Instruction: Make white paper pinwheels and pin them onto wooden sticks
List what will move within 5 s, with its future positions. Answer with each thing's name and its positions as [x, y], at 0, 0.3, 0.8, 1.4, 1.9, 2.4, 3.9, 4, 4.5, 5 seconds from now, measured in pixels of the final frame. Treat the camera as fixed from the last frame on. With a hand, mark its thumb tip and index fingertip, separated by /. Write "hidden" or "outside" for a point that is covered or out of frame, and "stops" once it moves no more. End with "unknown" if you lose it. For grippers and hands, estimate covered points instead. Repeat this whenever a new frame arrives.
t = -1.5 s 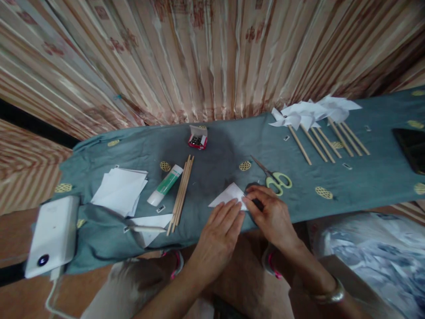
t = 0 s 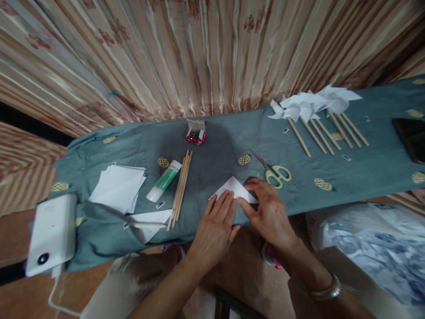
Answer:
white paper square: [233, 191] [233, 192] [233, 194] [230, 194] [227, 200] [238, 202] [231, 199] stops
left hand: [238, 224]/[238, 202] [229, 223]/[227, 202] [215, 221]/[214, 204] [217, 213]/[215, 194] [225, 208]/[235, 191] [230, 214]/[234, 214] [244, 230]/[250, 213] [246, 232]/[250, 211] [250, 239]/[247, 206] [252, 241]/[245, 207]
right hand: [240, 197]/[243, 188] [250, 199]/[250, 188] [266, 197]/[255, 190] [247, 197]/[247, 198] [238, 210]/[231, 207] [261, 213]/[247, 203] [246, 195]/[246, 198] [245, 194]/[246, 198] [244, 192]/[245, 197] [243, 191]/[244, 196]

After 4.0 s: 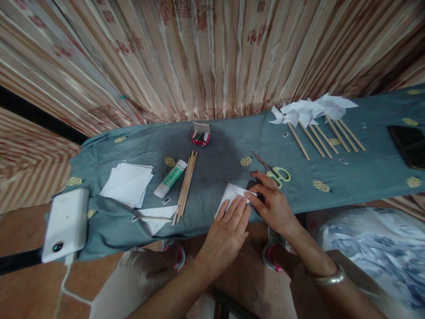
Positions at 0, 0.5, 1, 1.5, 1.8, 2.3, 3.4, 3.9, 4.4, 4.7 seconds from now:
left hand: [247, 228]/[251, 209] [251, 235]/[248, 204] [252, 237]/[247, 205] [251, 237]/[245, 204] [250, 236]/[245, 202] [248, 234]/[243, 204] [215, 240]/[218, 217] [217, 233]/[218, 210] [232, 204]/[231, 207] [229, 199]/[224, 207]
right hand: [247, 192]/[247, 196] [246, 191]/[246, 196] [245, 190]/[245, 195] [245, 189]/[246, 196] [244, 190]/[245, 192] [245, 198]/[248, 186] [265, 189]/[255, 187] [249, 196]/[248, 196] [254, 197]/[253, 197] [279, 178]/[273, 168]

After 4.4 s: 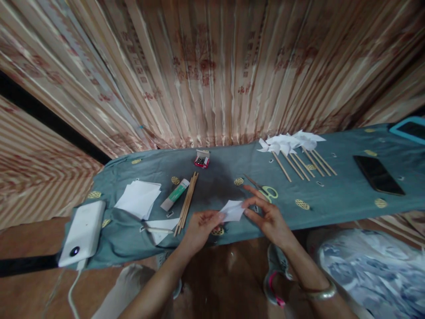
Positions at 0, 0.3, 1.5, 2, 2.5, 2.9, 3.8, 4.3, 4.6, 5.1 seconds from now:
white paper square: [232, 211] [226, 207] [212, 180] [213, 191] [217, 190] [218, 192] [219, 192] [219, 192] [218, 192] [221, 194]
green-handled scissors: [262, 189] [261, 189] [248, 213] [242, 227] stops
left hand: [226, 214]/[225, 219] [223, 209]/[219, 217] [207, 183]/[207, 186] [206, 194]/[206, 199] [210, 194]/[209, 198] [211, 195]/[209, 201] [212, 195]/[210, 201] [212, 195]/[209, 201] [212, 196]/[211, 199] [215, 197]/[213, 201]
right hand: [243, 209]/[243, 210] [265, 196]/[261, 188] [254, 219]/[238, 213] [242, 238]/[230, 234] [241, 238]/[229, 229] stops

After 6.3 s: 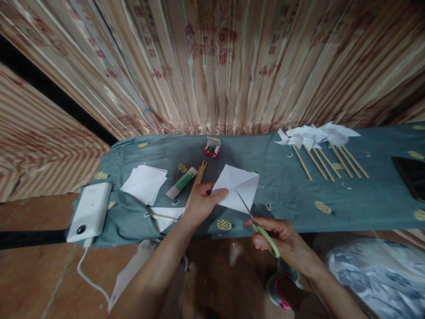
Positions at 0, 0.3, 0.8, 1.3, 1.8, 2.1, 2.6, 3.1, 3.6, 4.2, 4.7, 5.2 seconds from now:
white paper square: [236, 188] [232, 184] [250, 211] [252, 220] [247, 179] [242, 183] [224, 170] [225, 171] [230, 174] [231, 175] [230, 175] [233, 178]
green-handled scissors: [256, 223] [256, 228] [288, 195] [272, 205] [274, 187] [269, 191] [246, 219] [247, 225] [248, 221] stops
left hand: [228, 192]/[228, 194] [226, 188]/[223, 191] [242, 211]/[237, 216] [244, 219]/[235, 227] [252, 192]/[249, 195] [246, 188]/[242, 186] [228, 177]/[224, 176] [228, 180]/[225, 177] [233, 184]/[229, 179] [234, 185]/[229, 182] stops
right hand: [253, 240]/[245, 228] [254, 247]/[245, 234] [275, 210]/[274, 193] [266, 212]/[264, 197] [258, 194]/[263, 184] [253, 201]/[257, 189] [242, 228]/[234, 220] [239, 236]/[233, 226] [241, 230]/[237, 224] stops

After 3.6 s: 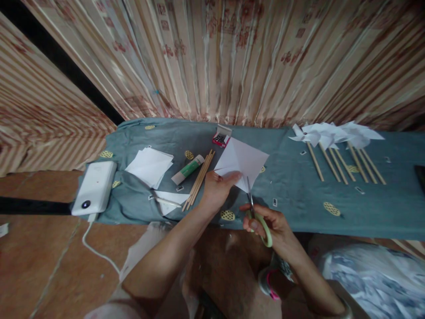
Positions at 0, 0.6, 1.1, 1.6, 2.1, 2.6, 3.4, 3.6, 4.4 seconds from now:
white paper square: [241, 164] [241, 164] [241, 165] [243, 168] [244, 169] [246, 169] [246, 169] [246, 169] [229, 160]
left hand: [244, 174]/[239, 169] [244, 175]/[239, 172] [244, 176]/[239, 170] [246, 177]/[241, 171] [247, 178]/[243, 174] [247, 180]/[244, 177] [247, 181]/[244, 178] [247, 181]/[244, 178] [233, 165]/[229, 159]
right hand: [247, 221]/[241, 215] [245, 222]/[241, 214] [244, 223]/[241, 216] [246, 221]/[242, 214] [245, 221]/[243, 215] [246, 220]/[244, 215] [246, 220]/[245, 212] [246, 221]/[245, 213] [250, 233]/[247, 221]

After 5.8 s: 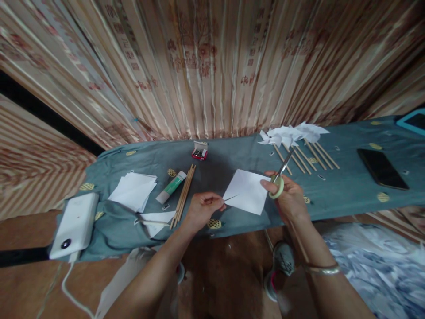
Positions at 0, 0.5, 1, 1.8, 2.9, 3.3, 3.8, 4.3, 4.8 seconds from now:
white paper square: [247, 191] [240, 181] [208, 174] [210, 177] [210, 178] [210, 178] [211, 180] stops
green-handled scissors: [280, 175] [272, 174] [243, 192] [230, 214] [229, 215] [228, 214] [228, 212] stops
left hand: [227, 201]/[225, 205] [232, 195]/[234, 190] [205, 174]/[205, 171] [206, 177]/[207, 174] [206, 178]/[204, 173] [205, 178]/[204, 174] [209, 179]/[208, 178] stops
right hand: [262, 180]/[266, 174] [255, 175]/[260, 172] [237, 196]/[231, 193] [226, 225]/[219, 220] [224, 227]/[220, 222] [220, 227]/[220, 223] [219, 226]/[220, 221] stops

